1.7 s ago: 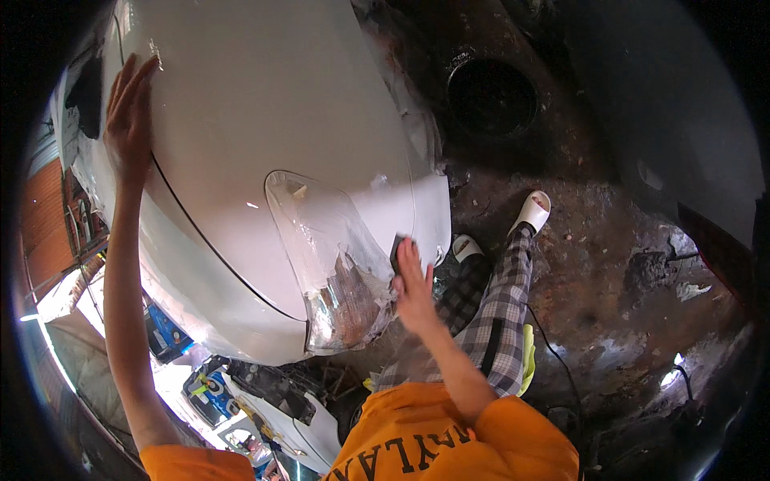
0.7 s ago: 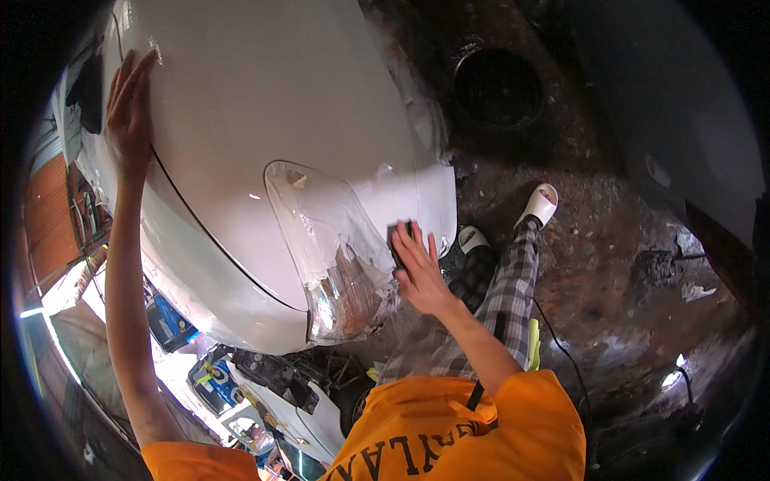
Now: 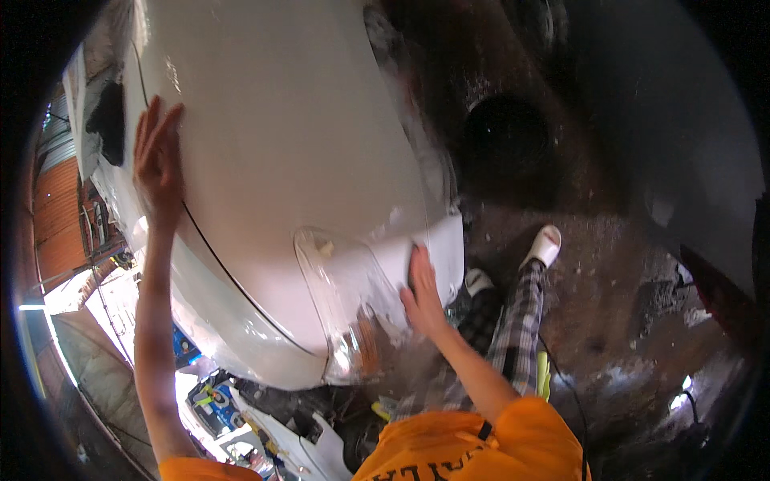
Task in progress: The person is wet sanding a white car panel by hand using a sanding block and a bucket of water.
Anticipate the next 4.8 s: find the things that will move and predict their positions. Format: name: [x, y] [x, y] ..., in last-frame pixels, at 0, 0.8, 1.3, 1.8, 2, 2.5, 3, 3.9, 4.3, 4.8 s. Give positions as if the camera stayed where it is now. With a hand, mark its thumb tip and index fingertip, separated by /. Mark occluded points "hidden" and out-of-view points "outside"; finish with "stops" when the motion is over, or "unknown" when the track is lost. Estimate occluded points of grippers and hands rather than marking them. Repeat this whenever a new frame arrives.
dark sandpaper block: [415, 265] [305, 55] [346, 158] [286, 172] outside outside outside [386, 131] [405, 183] [331, 20]
left hand: [167, 132]/[176, 106] [201, 136]/[199, 104] [316, 271]/[328, 237] [173, 7]/outside outside outside outside [156, 14]/outside [178, 8]/outside outside
right hand: [399, 277]/[414, 237] [295, 106]/[304, 58] [344, 193]/[352, 146] [271, 201]/[267, 132] [292, 28]/outside outside [205, 36]/outside [367, 158]/[381, 119] [385, 219]/[393, 170] [321, 58]/[329, 19]

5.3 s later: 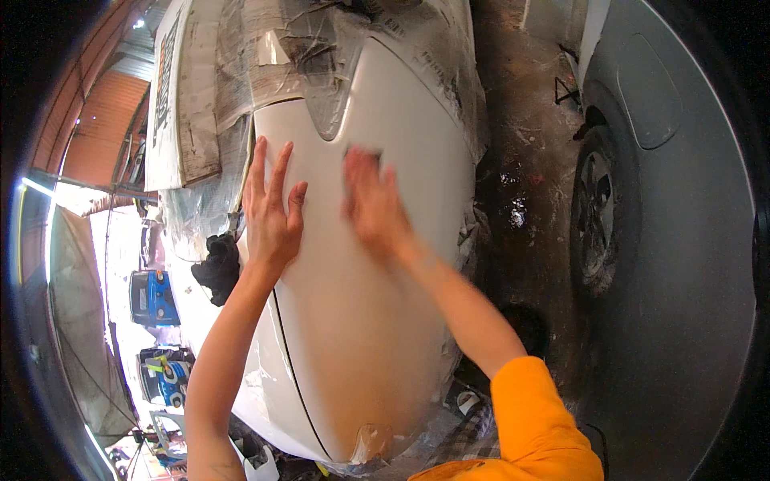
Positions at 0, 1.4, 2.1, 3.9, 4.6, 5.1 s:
dark sandpaper block: [362, 168] [386, 230] [423, 208] [419, 164] [412, 223] [422, 114]
right hand: [342, 226]/[350, 177] [374, 241]/[392, 203] [395, 241]/[420, 206] [407, 190]/[419, 158] [405, 224]/[414, 189] [412, 108]/[425, 114]

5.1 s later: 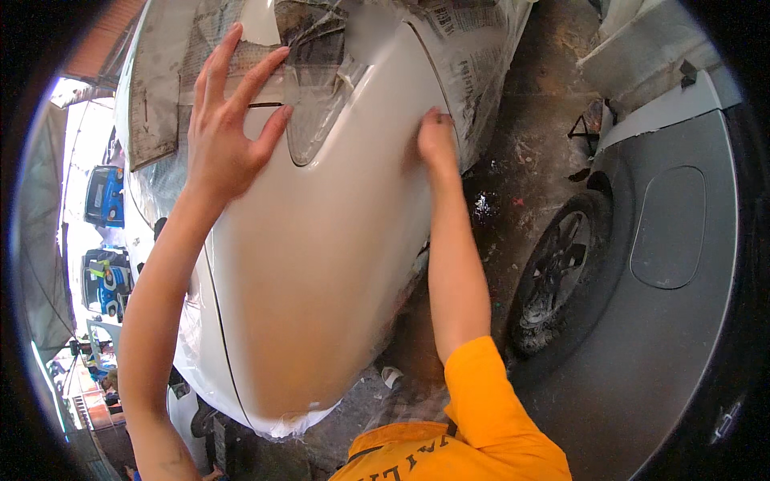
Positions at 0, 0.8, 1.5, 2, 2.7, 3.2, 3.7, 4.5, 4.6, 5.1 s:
dark sandpaper block: [438, 118] [368, 271] [435, 129] [425, 151] [384, 234] [409, 200] [361, 254] [398, 387] [412, 390] [435, 391]
black cloth: [160, 228] [160, 228] [160, 228] [160, 228] [160, 228] [160, 228] [160, 228] [160, 228] [160, 228] [213, 334]
left hand: [269, 107]/[276, 53] [287, 100]/[294, 45] [284, 106]/[289, 44] [282, 108]/[284, 47] [275, 112]/[278, 54] [290, 99]/[291, 42] [283, 99]/[281, 43] [306, 389]/[320, 370] [284, 359]/[290, 337] [233, 337]/[219, 323]
right hand: [429, 110]/[440, 116] [348, 269]/[382, 233] [400, 161]/[432, 126] [387, 186]/[419, 150] [360, 234]/[389, 202] [415, 174]/[429, 147] [358, 232]/[372, 193] [400, 389]/[406, 380] [414, 389]/[417, 384] [434, 392]/[438, 387]

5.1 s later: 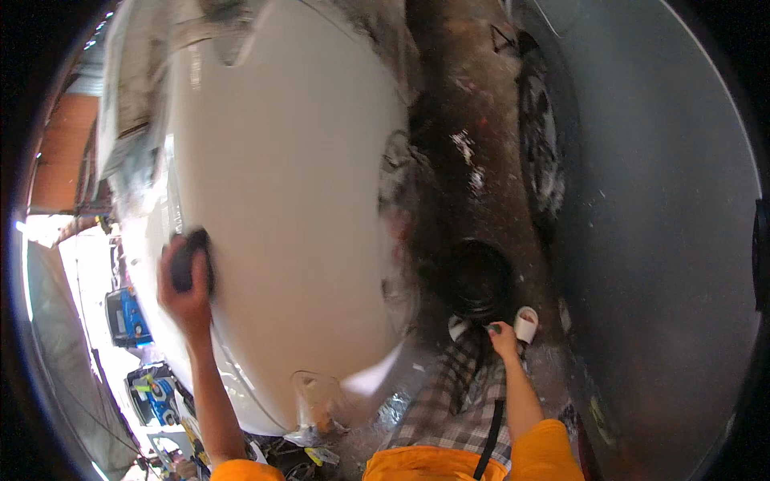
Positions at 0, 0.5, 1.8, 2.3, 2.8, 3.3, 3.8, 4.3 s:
dark sandpaper block: [493, 328] [497, 318] [336, 154] [210, 134] [301, 143] [272, 133] [231, 188] [274, 116]
black cloth: [190, 262] [466, 288] [221, 204] [155, 217] [146, 218] stops
left hand: [206, 253]/[192, 238] [473, 294]/[462, 279] [258, 214]/[225, 195] [170, 210]/[153, 210] [233, 155]/[228, 113] [212, 89]/[195, 62] [210, 82]/[184, 60] [212, 78]/[186, 54]
right hand: [492, 330]/[494, 323] [490, 323]/[499, 316] [317, 168]/[336, 138] [196, 178]/[202, 131] [288, 174]/[302, 141] [261, 172]/[269, 131] [231, 255]/[215, 206] [261, 200]/[270, 159]

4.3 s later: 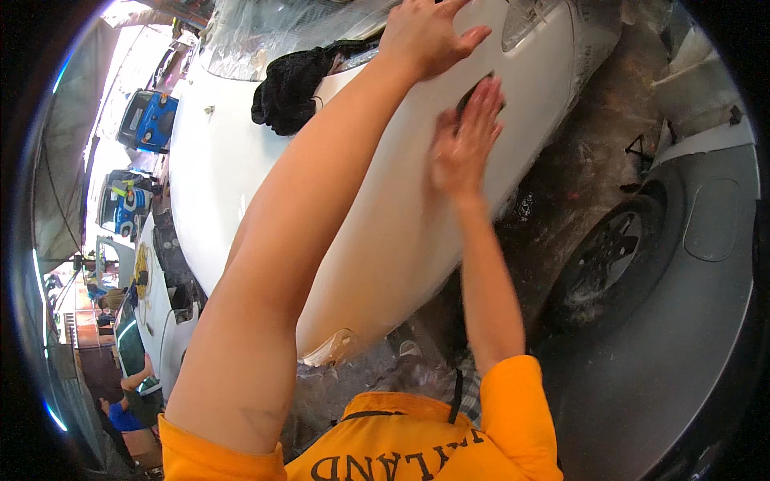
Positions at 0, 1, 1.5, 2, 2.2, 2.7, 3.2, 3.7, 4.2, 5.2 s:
dark sandpaper block: [476, 101] [549, 61] [564, 68] [537, 54] [425, 125] [438, 144] [451, 185] [438, 257] [404, 281] [390, 334]
left hand: [478, 32]/outside [472, 35]/outside [474, 36]/outside [466, 37]/outside [455, 39]/outside [452, 36]/outside [459, 36]/outside [414, 234]/[436, 210] [404, 64]/[428, 44] [451, 83]/[447, 2]
right hand: [407, 159]/[442, 131] [523, 62]/[549, 56] [545, 66]/[563, 65] [498, 65]/[526, 50] [397, 150]/[436, 111] [388, 170]/[434, 136] [437, 193]/[470, 177] [414, 266]/[439, 254] [389, 291]/[416, 277] [377, 325]/[402, 313]

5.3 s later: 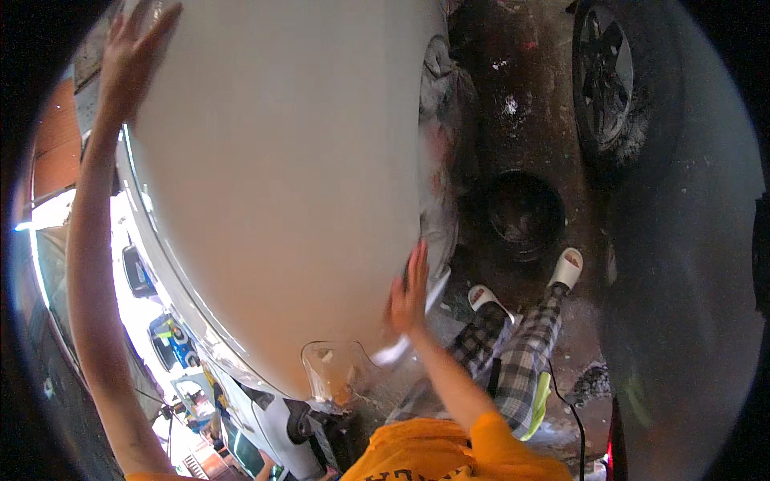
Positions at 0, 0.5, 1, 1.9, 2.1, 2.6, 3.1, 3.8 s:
dark sandpaper block: [413, 266] [413, 177] [421, 36] [432, 16] [410, 145] [410, 214] [409, 294] [435, 125]
left hand: [170, 18]/outside [193, 2]/outside [192, 1]/outside [176, 13]/outside [178, 23]/outside [183, 8]/outside [166, 26]/outside [171, 15]/outside
right hand: [394, 268]/[418, 235] [392, 201]/[416, 160] [402, 84]/[425, 44] [406, 52]/[429, 23] [384, 169]/[408, 120] [388, 229]/[413, 183] [396, 257]/[419, 224] [407, 171]/[429, 134]

